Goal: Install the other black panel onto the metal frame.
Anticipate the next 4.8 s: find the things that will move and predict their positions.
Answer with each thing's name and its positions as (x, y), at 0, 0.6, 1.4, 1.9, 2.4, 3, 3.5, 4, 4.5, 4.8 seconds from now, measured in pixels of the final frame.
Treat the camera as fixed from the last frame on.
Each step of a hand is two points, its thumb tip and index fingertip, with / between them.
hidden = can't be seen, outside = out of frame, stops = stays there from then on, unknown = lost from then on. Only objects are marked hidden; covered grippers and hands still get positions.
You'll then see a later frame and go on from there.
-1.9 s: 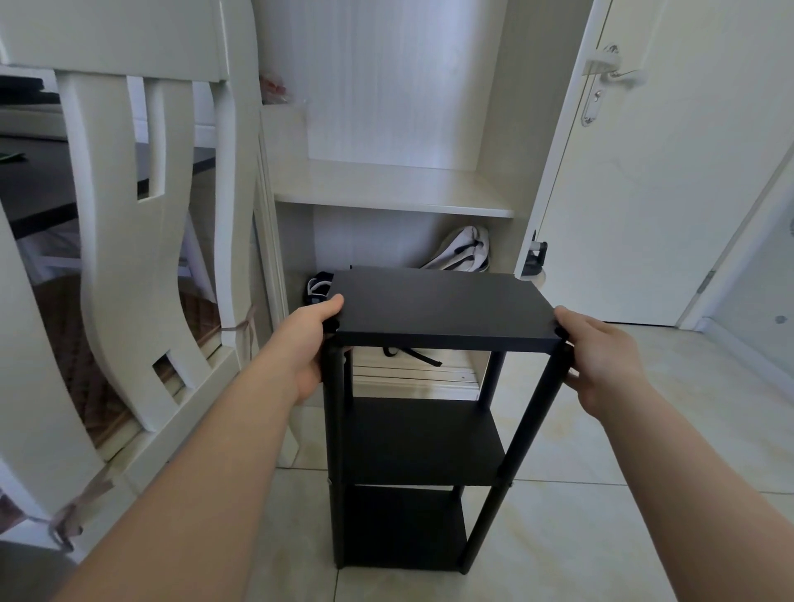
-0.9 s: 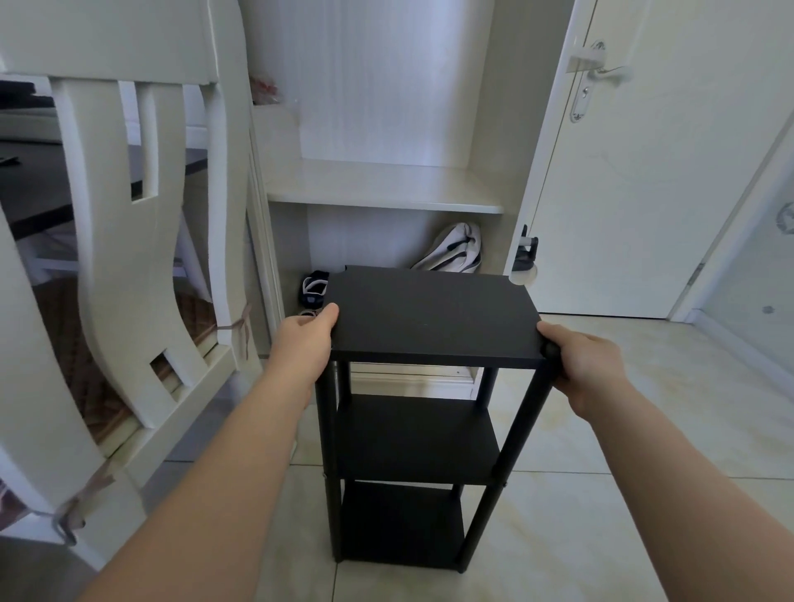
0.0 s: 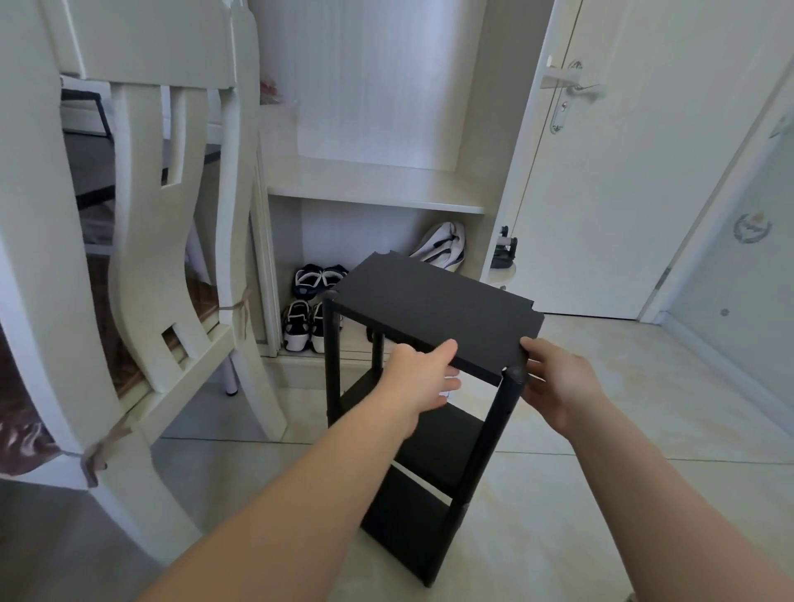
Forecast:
black shelf panel: (434, 308) (441, 306) (415, 298) stops
black metal rack frame: (422, 441) (429, 441) (400, 428) (401, 430) stops
left hand: (452, 344)/(442, 352) (443, 345)/(440, 349) (390, 326)/(389, 333) (388, 323)/(386, 330) (389, 326)/(384, 336) (390, 324)/(386, 335) (390, 319)/(386, 329) (391, 323)/(386, 333) (391, 322)/(387, 332) (402, 345)/(377, 368)
right hand: (518, 343)/(511, 351) (540, 320)/(548, 332) (480, 318)/(473, 331) (477, 320)/(475, 335) (475, 324)/(475, 338) (475, 327)/(479, 343) (478, 326)/(479, 346) (475, 329)/(477, 342) (477, 327)/(479, 343) (476, 329)/(480, 348)

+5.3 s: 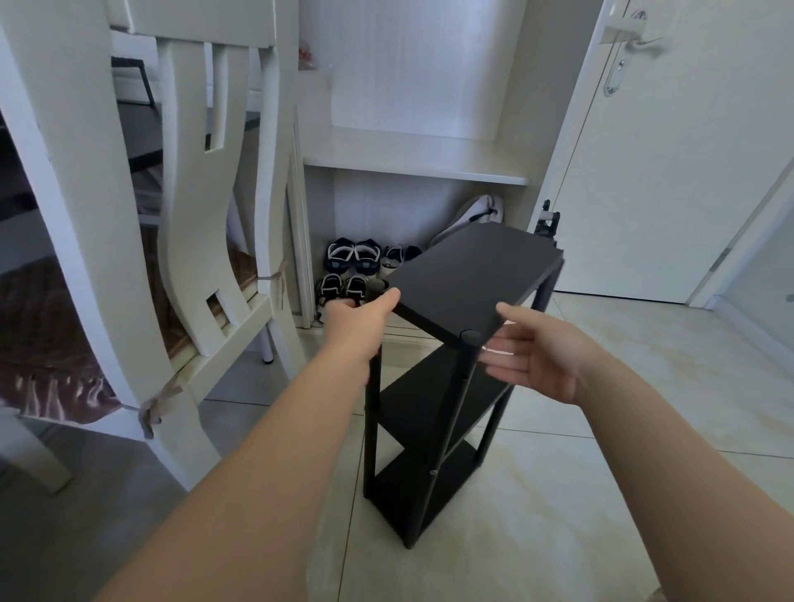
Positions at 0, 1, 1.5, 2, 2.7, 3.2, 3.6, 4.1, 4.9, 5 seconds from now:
black metal rack frame: (440, 397) (449, 408) (437, 409) (440, 409) (451, 420) (442, 412) (444, 411) stops
left hand: (399, 290)/(368, 301) (390, 295)/(387, 300) (393, 272)/(351, 254) (420, 277)/(396, 286) (455, 306)/(457, 313) (450, 296)/(450, 308) (445, 293)/(445, 307) (444, 295)/(443, 307) (441, 293)/(445, 301) (442, 294)/(448, 307)
right hand: (491, 310)/(485, 337) (592, 282)/(611, 289) (575, 300)/(567, 306) (565, 313)/(560, 318) (552, 305)/(548, 326) (538, 289)/(523, 307) (525, 297)/(518, 316) (527, 300)/(519, 319) stops

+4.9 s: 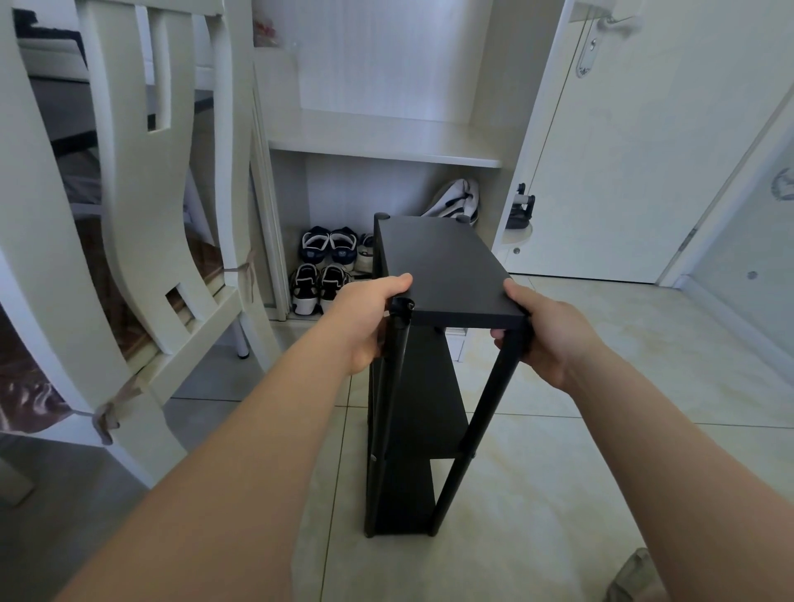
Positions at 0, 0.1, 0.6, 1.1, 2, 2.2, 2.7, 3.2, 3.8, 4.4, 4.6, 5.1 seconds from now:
left hand: (411, 280)/(416, 288) (411, 280)/(419, 294) (410, 283)/(418, 290) (412, 285)/(418, 289) (416, 276)/(423, 290) (415, 277)/(422, 291) (414, 251)/(422, 263) (408, 271)/(412, 281) (403, 287)/(404, 297) (410, 294)/(412, 304) (411, 294)/(415, 305) (408, 301)/(413, 309)
right hand: (499, 283)/(492, 306) (504, 283)/(493, 305) (509, 284)/(493, 298) (508, 288)/(492, 302) (511, 288)/(500, 293) (511, 289)/(501, 293) (520, 276)/(514, 285) (512, 283)/(501, 290) (504, 300)/(498, 310) (501, 306)/(501, 319) (502, 308)/(499, 316) (502, 300)/(499, 314)

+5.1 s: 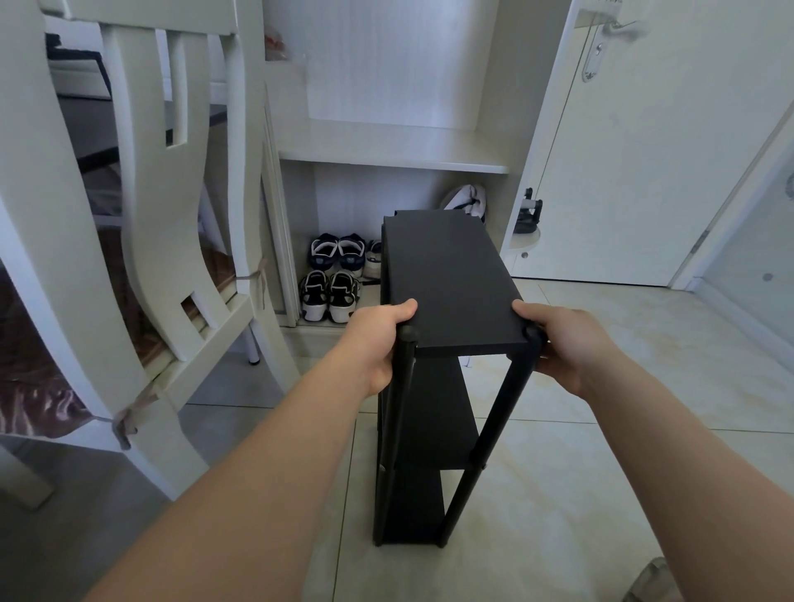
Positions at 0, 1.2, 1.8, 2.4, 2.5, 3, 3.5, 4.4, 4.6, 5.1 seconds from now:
black shelf panel: (452, 278) (446, 270) (466, 271) (465, 277) (465, 278) (448, 270) (450, 269) (479, 275) (476, 279) (475, 283)
black metal rack frame: (431, 411) (431, 411) (455, 414) (449, 401) (448, 402) (426, 397) (429, 390) (457, 405) stops
left hand: (417, 308)/(422, 316) (410, 305)/(414, 312) (479, 316)/(476, 314) (353, 227)/(348, 232) (357, 258)/(357, 273) (444, 307)/(450, 331) (367, 260)/(373, 288) (436, 289)/(440, 303) (434, 297)/(439, 310) (432, 309)/(432, 315)
right hand: (510, 306)/(508, 320) (406, 340)/(412, 314) (513, 356)/(504, 338) (501, 312)/(496, 280) (480, 317)/(483, 283) (515, 291)/(511, 276) (480, 297)/(472, 318) (540, 295)/(527, 309) (536, 308)/(525, 319) (539, 311)/(526, 320)

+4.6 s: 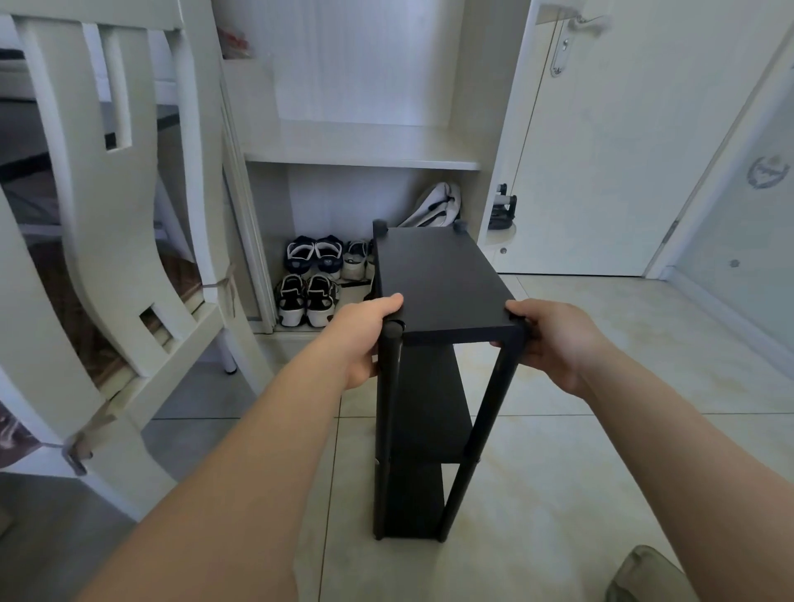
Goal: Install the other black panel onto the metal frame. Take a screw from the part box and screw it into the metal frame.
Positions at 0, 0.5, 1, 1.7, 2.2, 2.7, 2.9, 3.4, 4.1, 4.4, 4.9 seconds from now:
black shelf panel: (440, 279) (440, 284) (442, 287) (441, 297) (442, 303) (442, 305) (445, 304) (431, 276) (530, 280) (642, 326) (587, 428)
black metal rack frame: (426, 402) (426, 402) (426, 402) (426, 402) (426, 402) (426, 402) (426, 402) (426, 402) (476, 402) (533, 394) (474, 416)
left hand: (401, 299)/(408, 312) (400, 311)/(402, 318) (399, 315)/(399, 321) (400, 326)/(395, 329) (399, 326)/(397, 330) (398, 330)/(395, 334) (400, 330)/(398, 334) (368, 426)/(383, 402) (474, 381)/(467, 368) (570, 395)/(562, 382) (539, 458)/(544, 447)
right hand: (506, 306)/(495, 318) (509, 309)/(496, 319) (508, 315)/(496, 326) (502, 323)/(500, 337) (508, 337)/(503, 351) (514, 351)/(501, 356) (511, 348)/(504, 360) (407, 340)/(396, 313) (539, 305)/(535, 289) (680, 348)/(689, 338) (633, 468)/(636, 457)

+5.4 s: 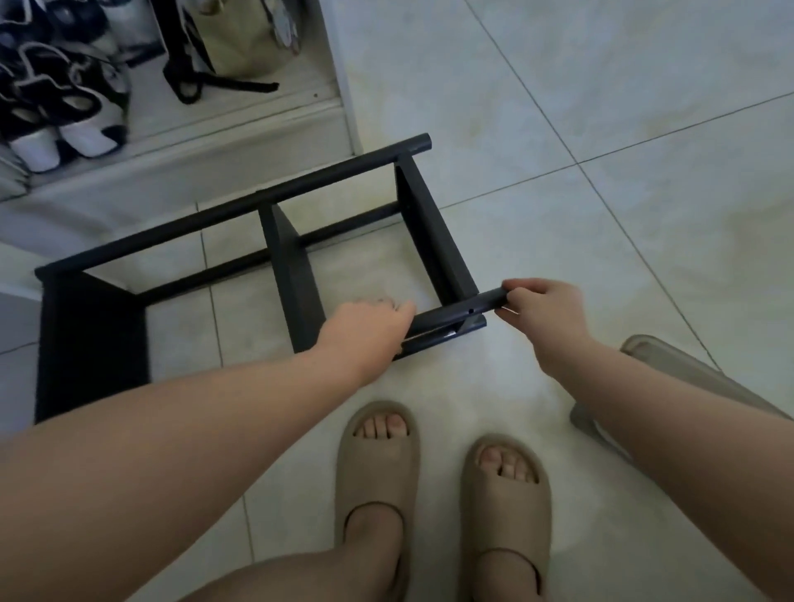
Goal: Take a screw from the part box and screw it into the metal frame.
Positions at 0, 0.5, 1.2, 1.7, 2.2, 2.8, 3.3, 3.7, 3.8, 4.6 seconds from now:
silver screw: hidden hidden hidden hidden (589, 318) (496, 303) (478, 329) (477, 328) (479, 329) (471, 327)
left hand: (398, 335)/(394, 319) (457, 366)/(462, 337) (623, 380)/(606, 377) (615, 383)/(596, 379) (484, 320)/(474, 321) (476, 279)/(467, 307) (471, 292)/(465, 313) (471, 294)/(463, 316) (470, 295)/(462, 315) (471, 297)/(465, 325)
right hand: (514, 302)/(501, 290) (603, 355)/(590, 325) (682, 452)/(670, 439) (665, 450)/(663, 450) (601, 326)/(586, 320) (498, 311)/(489, 298) (489, 342)/(488, 337) (489, 342)/(487, 336) (490, 341)/(487, 335) (475, 334)/(476, 336)

